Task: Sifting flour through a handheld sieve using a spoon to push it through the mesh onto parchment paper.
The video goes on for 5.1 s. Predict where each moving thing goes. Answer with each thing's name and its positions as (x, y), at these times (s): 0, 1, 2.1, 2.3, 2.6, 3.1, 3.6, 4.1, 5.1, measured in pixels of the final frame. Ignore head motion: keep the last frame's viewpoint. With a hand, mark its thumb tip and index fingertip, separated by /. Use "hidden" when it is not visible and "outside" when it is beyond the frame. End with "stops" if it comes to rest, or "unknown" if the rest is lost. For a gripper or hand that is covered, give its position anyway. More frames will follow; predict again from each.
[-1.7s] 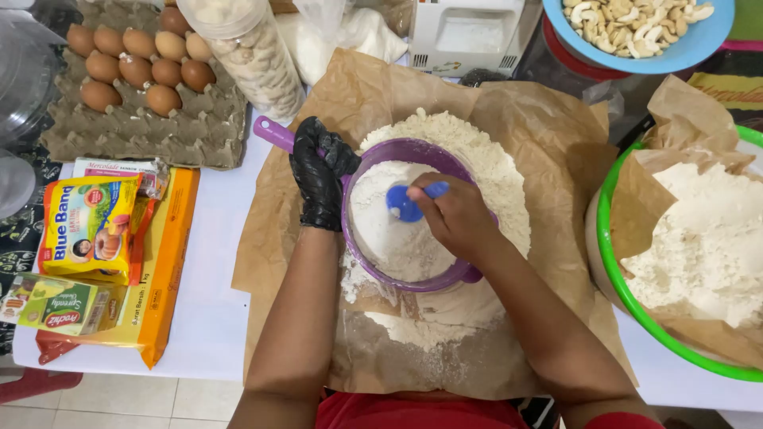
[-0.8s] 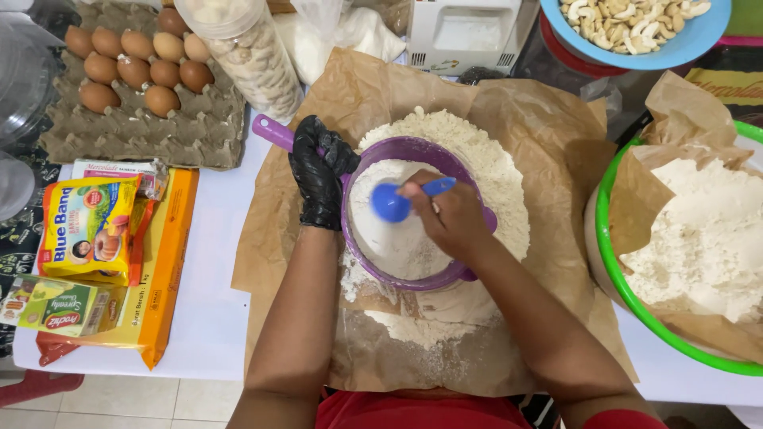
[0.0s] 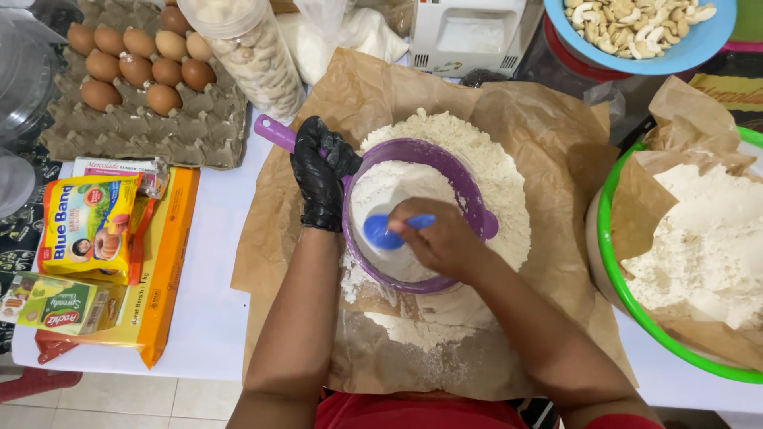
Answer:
purple handheld sieve: (412, 216) (412, 216) (410, 213) (387, 211) (373, 199) (364, 161) (358, 163) (359, 164) (360, 196)
blue plastic spoon: (396, 228) (414, 206) (469, 182) (558, 147) (540, 131) (507, 143) (479, 153) (481, 168) (487, 197)
left hand: (313, 122)/(329, 147) (315, 126)/(329, 148) (306, 120)/(311, 149) (263, 111)/(272, 144) (230, 113)/(236, 141) (191, 100)/(208, 119) (181, 116)/(208, 125) (171, 113)/(202, 122) (225, 85)/(245, 118)
right hand: (398, 227)/(398, 230) (411, 201)/(403, 203) (501, 173)/(473, 187) (638, 156)/(584, 156) (572, 115)/(543, 127) (417, 185)/(417, 161) (449, 156)/(450, 156) (415, 199)/(410, 190) (494, 181)/(493, 187)

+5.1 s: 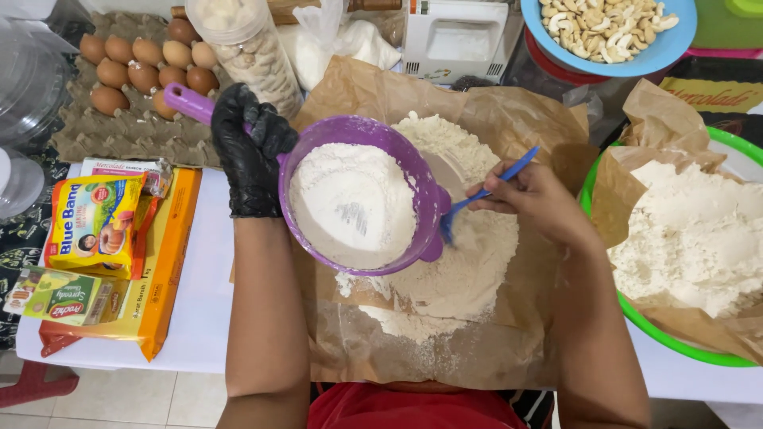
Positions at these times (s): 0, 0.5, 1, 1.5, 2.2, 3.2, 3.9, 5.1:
purple handheld sieve: (359, 195) (381, 204) (389, 206) (380, 203) (385, 208) stops
blue plastic spoon: (479, 195) (502, 191) (519, 189) (401, 162) (402, 226) (410, 180) (407, 176) (388, 214)
left hand: (233, 91)/(251, 121) (292, 105)/(303, 133) (310, 110)/(316, 126) (293, 125)/(309, 127) (291, 124)/(304, 137) (289, 117)/(307, 141) (300, 112)/(311, 146) (299, 119)/(311, 144)
right hand: (485, 180)/(485, 187) (507, 166)/(506, 183) (527, 159)/(523, 180) (401, 171)/(392, 175) (393, 220)/(400, 233) (429, 160)/(414, 179) (417, 167)/(405, 180) (402, 202)/(390, 217)

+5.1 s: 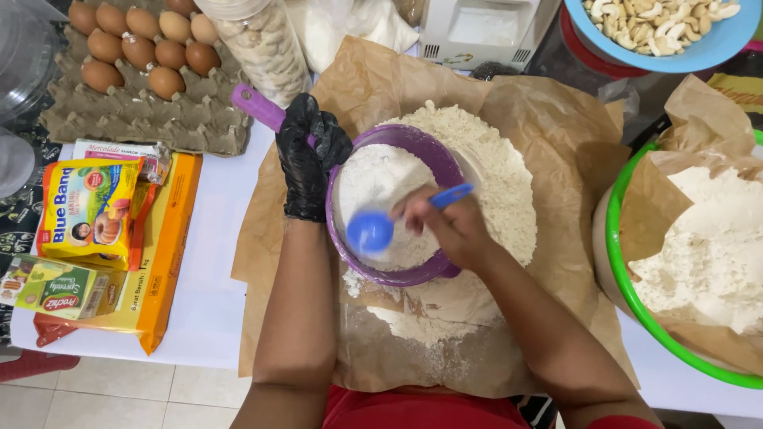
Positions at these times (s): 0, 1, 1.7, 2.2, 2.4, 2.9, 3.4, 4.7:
blue plastic spoon: (401, 216) (395, 205) (407, 204) (391, 250) (402, 222) (399, 217) (387, 201) (423, 181)
right hand: (417, 204)/(402, 219) (395, 217)/(392, 217) (408, 204)/(408, 209) (399, 256)/(398, 258) (406, 231)/(407, 230) (401, 224)/(400, 222) (391, 210)/(389, 207) (418, 191)/(415, 188)

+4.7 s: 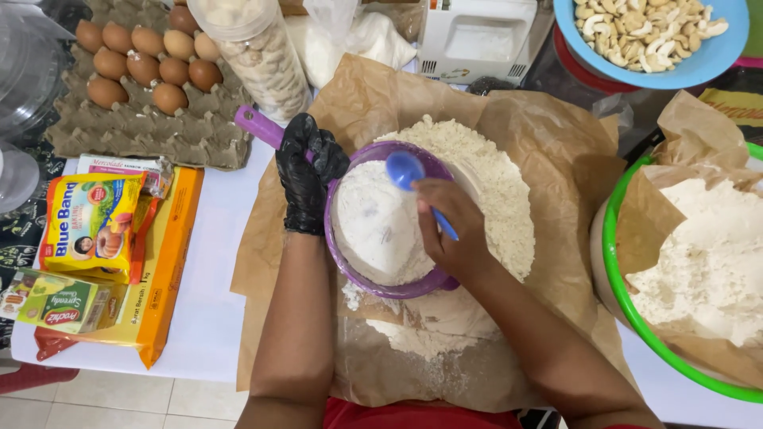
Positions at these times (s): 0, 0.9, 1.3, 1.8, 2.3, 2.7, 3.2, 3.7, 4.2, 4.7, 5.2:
blue plastic spoon: (421, 192) (394, 240) (400, 222) (424, 193) (394, 228) (389, 251) (385, 253) (395, 223) (380, 231) (390, 207) (377, 233)
right hand: (417, 202)/(413, 198) (403, 227)/(397, 245) (394, 237)/(397, 243) (431, 181)/(419, 194) (396, 228)/(391, 238) (394, 251)/(387, 256) (390, 259)/(389, 261) (398, 231)/(391, 228) (380, 236)/(377, 237) (387, 219)/(384, 223) (376, 241)/(374, 249)

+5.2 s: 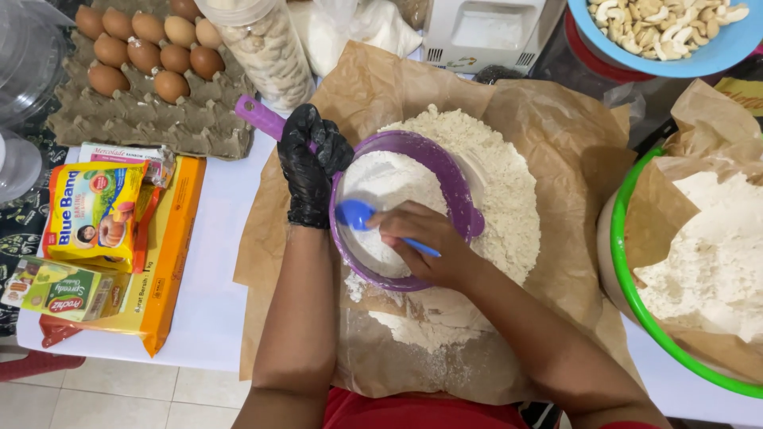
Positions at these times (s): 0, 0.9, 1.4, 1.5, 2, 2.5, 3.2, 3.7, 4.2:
blue plastic spoon: (380, 225) (414, 211) (405, 226) (409, 231) (423, 199) (394, 222) (394, 232) (421, 199) (407, 226)
right hand: (379, 234)/(377, 242) (411, 219)/(408, 219) (403, 234)/(400, 240) (402, 244)/(405, 247) (425, 192)/(415, 200) (394, 218)/(388, 223) (393, 238)/(389, 248) (417, 206)/(412, 212) (408, 211)/(402, 230)

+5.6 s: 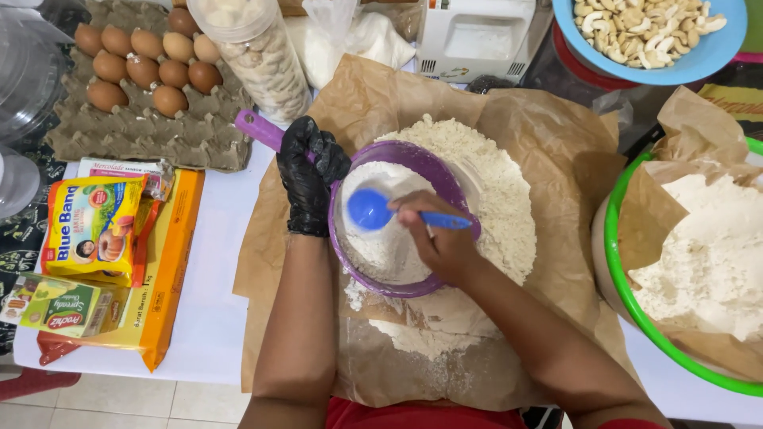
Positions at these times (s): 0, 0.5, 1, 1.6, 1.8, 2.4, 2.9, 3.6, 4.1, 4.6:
blue plastic spoon: (399, 213) (380, 234) (396, 201) (384, 231) (388, 233) (388, 217) (381, 243) (392, 248) (400, 230) (381, 247)
right hand: (404, 212)/(399, 219) (379, 230)/(377, 238) (394, 204)/(392, 202) (383, 240)/(383, 241) (386, 243)/(382, 242) (389, 220)/(384, 220) (386, 247)/(381, 249) (391, 250)/(389, 253) (399, 233)/(394, 232) (381, 247)/(376, 247)

